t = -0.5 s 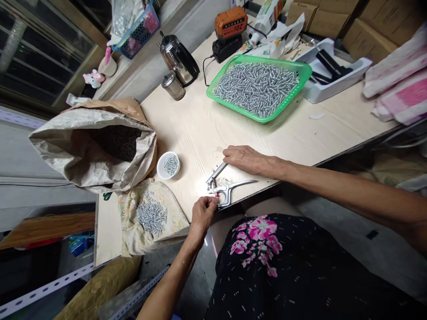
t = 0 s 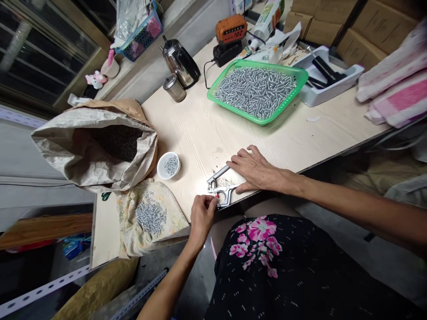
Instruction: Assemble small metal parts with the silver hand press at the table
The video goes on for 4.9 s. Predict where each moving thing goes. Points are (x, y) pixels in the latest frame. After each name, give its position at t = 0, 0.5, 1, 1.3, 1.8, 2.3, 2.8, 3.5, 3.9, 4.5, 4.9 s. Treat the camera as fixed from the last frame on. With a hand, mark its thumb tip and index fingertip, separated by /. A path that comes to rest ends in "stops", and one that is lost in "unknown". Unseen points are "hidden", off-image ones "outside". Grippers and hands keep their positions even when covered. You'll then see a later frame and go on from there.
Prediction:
left hand: (215, 198)/(215, 201) (229, 191)/(229, 172) (231, 191)/(232, 188) (215, 185)/(211, 170) (211, 199)/(209, 204) (153, 176)/(158, 175) (150, 197)/(154, 198) (210, 196)/(210, 198) (213, 194)/(211, 198) (215, 192)/(211, 197) (214, 190)/(209, 195)
right hand: (234, 190)/(232, 168) (237, 188)/(233, 176) (240, 185)/(237, 188) (234, 192)/(226, 182) (228, 188)/(228, 190) (231, 185)/(232, 184) (230, 186)/(231, 184) (231, 183)/(232, 187) stops

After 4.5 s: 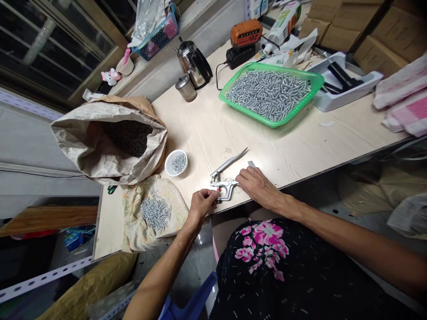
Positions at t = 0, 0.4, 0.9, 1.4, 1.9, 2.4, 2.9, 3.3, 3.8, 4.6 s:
silver hand press: (225, 184) (226, 182) (225, 184) (225, 188) (227, 189) (227, 189) (228, 190) (228, 190) (230, 189) (236, 184)
small metal pin: (218, 192) (218, 190) (218, 193) (219, 195) (221, 200) (221, 199) (222, 198) (222, 200) hidden hidden
left hand: (223, 191)/(217, 196) (223, 189)/(216, 194) (222, 192)/(217, 197) (224, 197)/(217, 202) (226, 200)/(218, 206) (228, 200)/(218, 205) (229, 198)/(219, 204) (228, 198)/(219, 204) (224, 198)/(219, 203) (237, 191)/(237, 175)
right hand: (240, 181)/(239, 185) (241, 181)/(240, 184) (241, 183)/(239, 187) (241, 184)/(238, 188) (236, 160)/(232, 163) (234, 157)/(234, 161) (240, 159)/(239, 163) (238, 166)/(240, 166) (240, 190)/(239, 170) (244, 186)/(240, 177)

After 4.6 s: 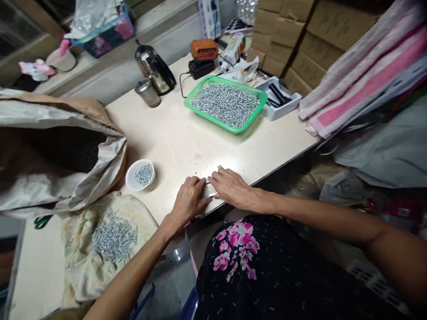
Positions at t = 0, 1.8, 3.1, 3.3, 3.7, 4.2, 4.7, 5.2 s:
silver hand press: (208, 191) (195, 197) (192, 193) (192, 194) (193, 193) (194, 195) (192, 193) (194, 196)
small metal pin: hidden hidden (164, 206) (182, 203) (187, 204) (190, 207) (189, 205) (189, 204)
left hand: (210, 198)/(209, 182) (156, 193)/(160, 193) (161, 209)/(163, 206) (181, 204)/(182, 204) (187, 204)/(187, 204) (190, 207)/(189, 212) (214, 200)/(217, 198) (188, 201)/(189, 203)
right hand: (216, 192)/(211, 183) (211, 196)/(208, 192) (208, 185)/(210, 191) (207, 186)/(210, 190) (207, 184)/(211, 190) (207, 185)/(211, 190) (200, 165)/(201, 169) (203, 187)/(205, 182)

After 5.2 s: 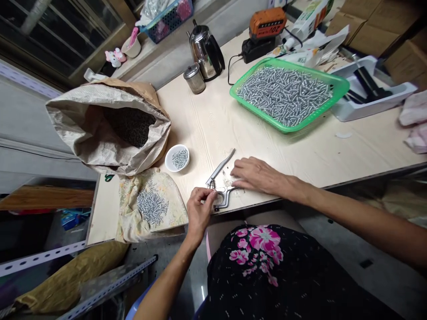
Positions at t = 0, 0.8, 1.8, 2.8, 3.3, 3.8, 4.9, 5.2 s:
silver hand press: (222, 189) (222, 190) (222, 193) (233, 188) (217, 197) (216, 194) stops
small metal pin: (216, 195) (217, 201) (218, 204) hidden hidden hidden hidden hidden
left hand: (216, 192)/(216, 194) (219, 201)/(215, 208) (220, 202)/(212, 213) (234, 193)/(235, 192) (208, 194)/(204, 199) (200, 197)/(198, 190) (167, 205)/(168, 206) (182, 199)/(183, 198)
right hand: (232, 182)/(235, 178) (240, 185)/(240, 191) (237, 190)/(232, 174) (236, 189)/(237, 191) (236, 178)/(235, 173) (238, 171)/(237, 174) (238, 173)/(237, 175) (236, 170)/(236, 173)

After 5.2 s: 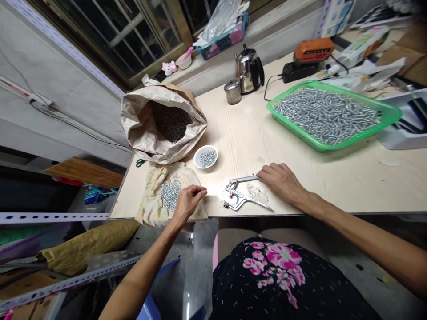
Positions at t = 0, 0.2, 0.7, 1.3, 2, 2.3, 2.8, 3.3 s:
silver hand press: (238, 194) (243, 192) (243, 190) (244, 192) (247, 189) (256, 189) (259, 188) (244, 194)
small metal pin: (207, 190) (231, 193) (235, 195) (234, 199) hidden hidden hidden hidden
left hand: (206, 193)/(206, 193) (231, 193)/(229, 195) (237, 194)/(232, 198) (236, 199)/(232, 203) (245, 196)/(242, 186) (257, 195)/(261, 177) (258, 193)/(260, 192) (237, 200)/(228, 203)
right hand: (264, 177)/(262, 180) (265, 169)/(262, 174) (262, 167)/(260, 170) (256, 185)/(257, 171) (261, 191)/(263, 184) (262, 194)/(259, 180) (263, 191)/(265, 191) (264, 199)/(264, 195)

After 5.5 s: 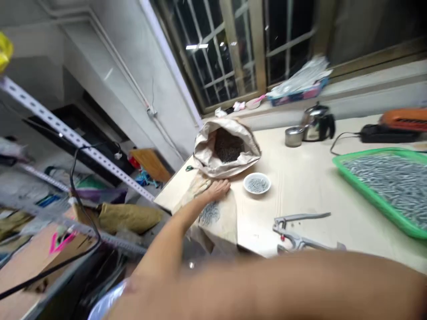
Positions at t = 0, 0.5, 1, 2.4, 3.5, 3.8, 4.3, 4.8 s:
silver hand press: (293, 236) (295, 233) (292, 233) (290, 233) (305, 237) (308, 240) (309, 244) (288, 236)
small metal pin: hidden (258, 213) (285, 233) (285, 237) hidden hidden hidden hidden
left hand: (224, 180)/(226, 185) (258, 210)/(256, 212) (289, 233)/(280, 235) (292, 241)/(282, 240) (312, 245)/(316, 225) (317, 244)/(315, 233) (314, 243)/(312, 243) (283, 234)/(271, 236)

